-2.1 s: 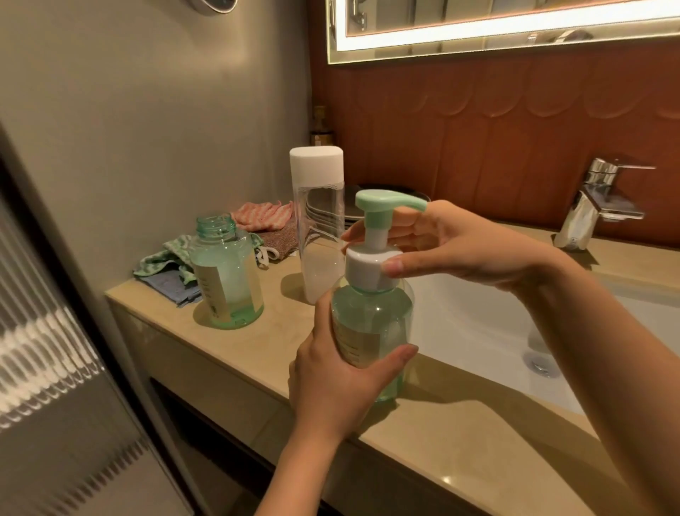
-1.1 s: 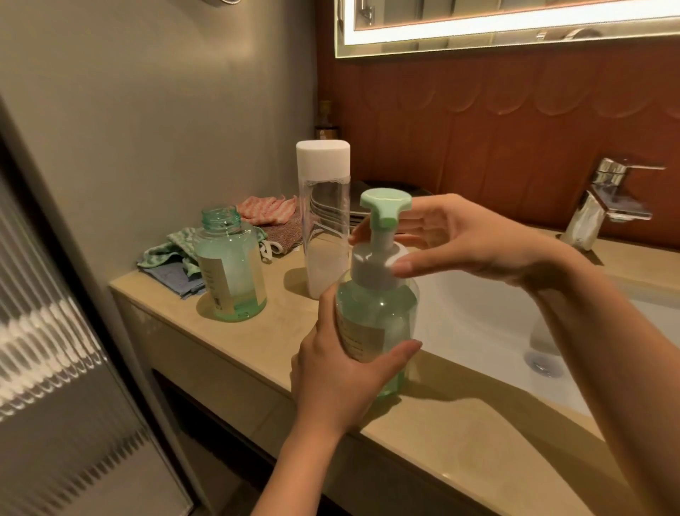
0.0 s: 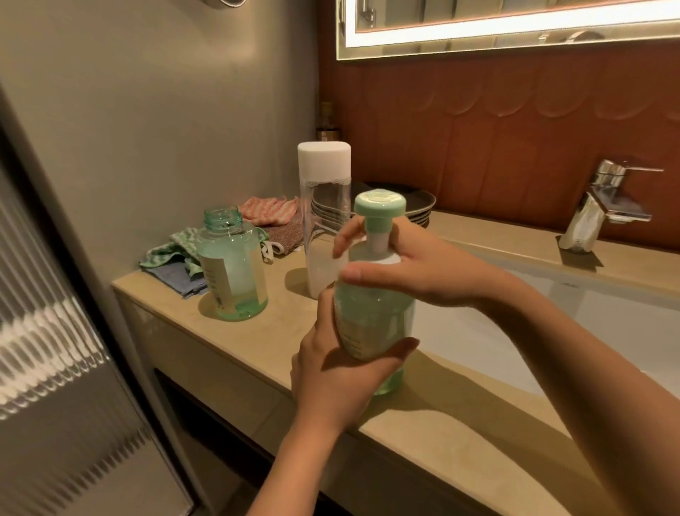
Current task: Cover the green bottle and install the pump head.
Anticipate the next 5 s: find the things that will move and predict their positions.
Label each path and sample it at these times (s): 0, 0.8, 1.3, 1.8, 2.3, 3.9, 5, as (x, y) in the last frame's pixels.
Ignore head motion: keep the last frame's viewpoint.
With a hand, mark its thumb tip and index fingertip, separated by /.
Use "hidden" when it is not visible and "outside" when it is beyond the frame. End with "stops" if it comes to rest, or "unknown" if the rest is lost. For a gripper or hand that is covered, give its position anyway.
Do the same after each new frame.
green translucent bottle: (375, 328) (376, 326) (364, 316) (337, 298) (327, 280) (321, 281) (321, 281)
green and white pump head: (377, 234) (381, 234) (366, 228) (337, 214) (328, 202) (320, 204) (320, 204)
green translucent bottle: (232, 266) (232, 266) (232, 266) (232, 266) (234, 259) (383, 326) (383, 325)
green and white pump head: hidden hidden hidden hidden hidden (378, 248) (425, 105)
left hand: (423, 346)/(361, 277) (422, 348)/(361, 275) (413, 334)/(348, 267) (296, 278)/(253, 262) (271, 266)/(191, 245) (421, 371)/(347, 300) (414, 369)/(340, 295)
right hand: (334, 269)/(331, 255) (354, 280)/(338, 265) (329, 265)/(328, 259) (301, 247)/(313, 232) (292, 228)/(328, 217) (374, 249)/(396, 240) (430, 34)/(418, 13)

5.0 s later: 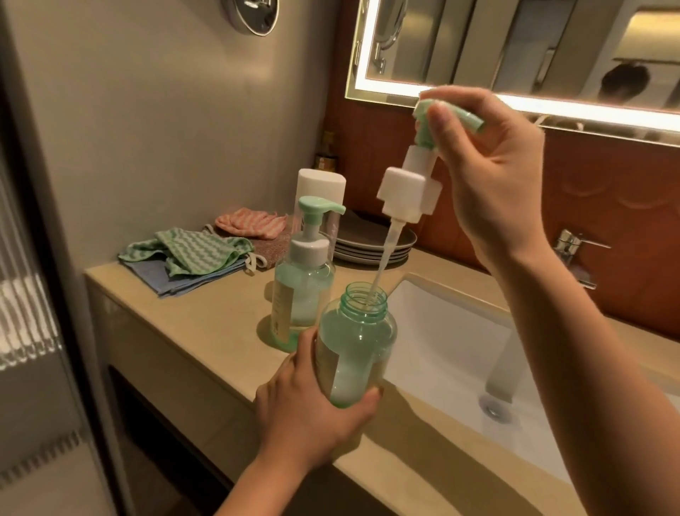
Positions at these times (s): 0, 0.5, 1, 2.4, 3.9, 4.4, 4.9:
green and white pump head: (418, 165) (383, 246) (371, 271) stops
left hand: (377, 397)/(318, 318) (373, 398)/(309, 311) (382, 399)/(329, 318) (379, 398)/(334, 338) (380, 400)/(340, 328) (381, 398)/(344, 332) (380, 399)/(335, 336)
right hand: (429, 111)/(422, 92) (380, 221)/(387, 187) (361, 303)/(335, 270) (327, 309)/(337, 277) (338, 324)/(337, 264) (367, 296)/(329, 266) (350, 317)/(343, 268)

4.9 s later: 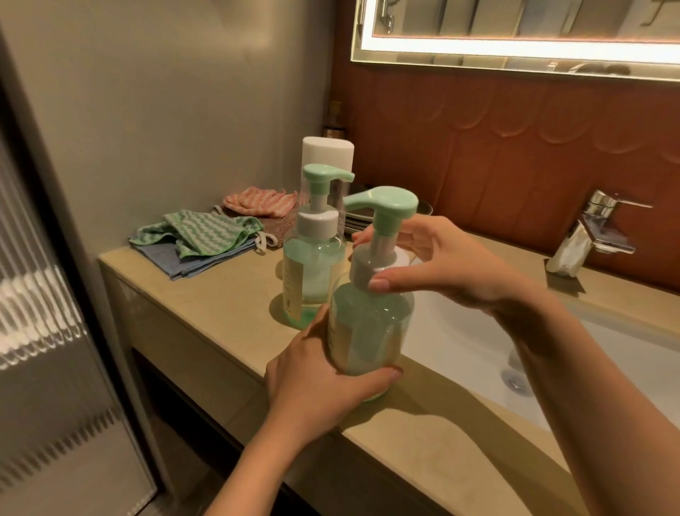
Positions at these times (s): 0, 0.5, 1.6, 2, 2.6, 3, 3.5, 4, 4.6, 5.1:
left hand: (397, 374)/(349, 312) (399, 374)/(351, 305) (398, 372)/(348, 307) (401, 375)/(349, 300) (398, 373)/(349, 299) (399, 372)/(345, 317) (398, 374)/(345, 299) (399, 373)/(346, 301) (399, 373)/(343, 299) (398, 371)/(344, 295)
right hand: (362, 289)/(353, 237) (339, 286)/(331, 243) (341, 246)/(332, 261) (356, 270)/(329, 231) (337, 281)/(352, 230) (372, 266)/(332, 222) (319, 278)/(347, 235) (359, 285)/(343, 243) (378, 282)/(335, 232) (356, 298)/(345, 227)

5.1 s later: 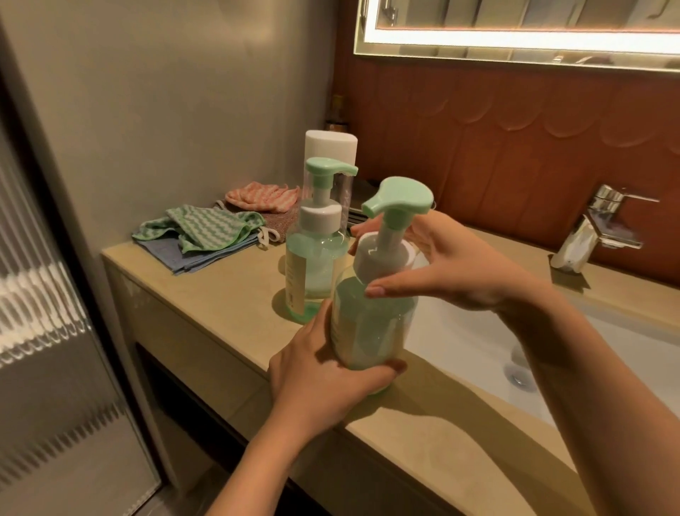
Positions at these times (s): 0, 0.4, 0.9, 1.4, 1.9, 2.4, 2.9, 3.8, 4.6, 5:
left hand: (401, 366)/(348, 290) (413, 374)/(359, 289) (412, 339)/(373, 261) (411, 341)/(368, 260) (410, 335)/(364, 244) (409, 339)/(366, 259) (414, 338)/(368, 250) (408, 339)/(365, 259) (409, 342)/(366, 272) (422, 327)/(347, 246)
right hand: (360, 292)/(349, 221) (363, 279)/(344, 239) (335, 274)/(346, 242) (368, 259)/(342, 203) (325, 253)/(337, 249) (366, 263)/(333, 237) (334, 251)/(346, 238) (371, 236)/(337, 224) (347, 267)/(338, 253) (330, 238)/(341, 236)

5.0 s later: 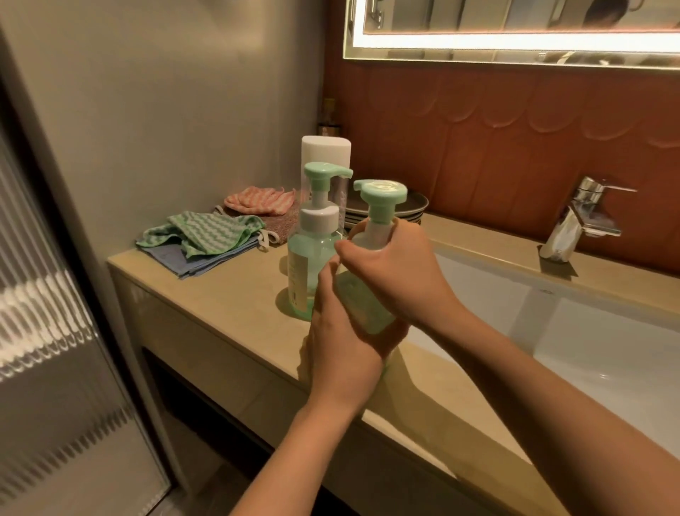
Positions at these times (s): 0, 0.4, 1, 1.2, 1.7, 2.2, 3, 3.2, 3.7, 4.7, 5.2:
green translucent bottle: (370, 310) (368, 317) (372, 315) (371, 313) (371, 313) (370, 312) (371, 315) (369, 312) (371, 315) (368, 311) (367, 323)
left hand: (418, 316)/(345, 244) (384, 329)/(355, 252) (408, 317)/(369, 250) (405, 316)/(366, 250) (411, 318)/(364, 250) (409, 316)/(364, 251) (411, 318)/(361, 250) (410, 316)/(358, 250) (408, 314)/(361, 249) (410, 317)/(361, 249) (347, 288)/(286, 214)
right hand: (330, 237)/(339, 235) (342, 247)/(342, 246) (362, 255)/(340, 225) (359, 255)/(348, 233) (347, 248)/(332, 232) (334, 253)/(353, 241) (340, 257)/(353, 214) (326, 254)/(344, 239) (359, 266)/(351, 234) (336, 249)/(348, 250) (351, 326)/(368, 247)

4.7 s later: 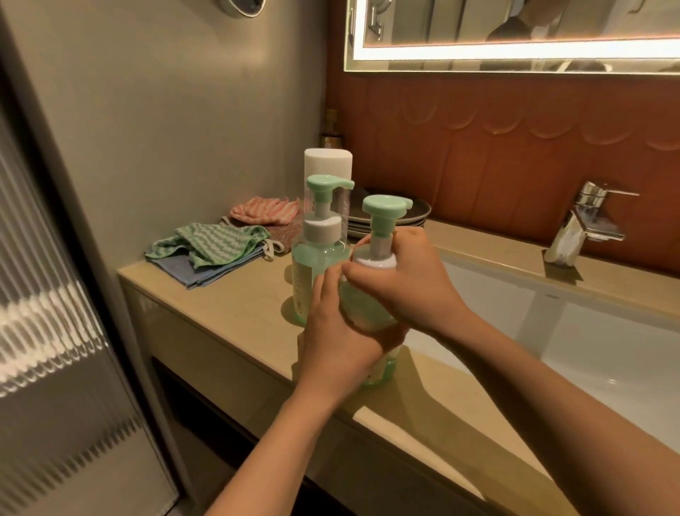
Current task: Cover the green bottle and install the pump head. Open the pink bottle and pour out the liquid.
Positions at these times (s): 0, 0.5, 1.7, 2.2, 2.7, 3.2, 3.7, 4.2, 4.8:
green translucent bottle: (314, 272) (314, 272) (283, 274) (304, 289) hidden hidden hidden hidden hidden
green and white pump head: (322, 209) (322, 209) (286, 200) (306, 208) hidden hidden hidden hidden hidden
green translucent bottle: (371, 320) (370, 332) (335, 291) (353, 306) hidden hidden hidden hidden hidden
green and white pump head: (380, 239) (380, 242) (340, 213) (356, 219) hidden hidden hidden hidden hidden
left hand: (413, 325)/(363, 259) (350, 298)/(290, 226) (330, 313)/(276, 259) (604, 353)/(586, 301) outside unknown
right hand: (339, 259)/(351, 260) (355, 335)/(371, 257) (324, 329)/(366, 247) (572, 364)/(552, 317) unknown

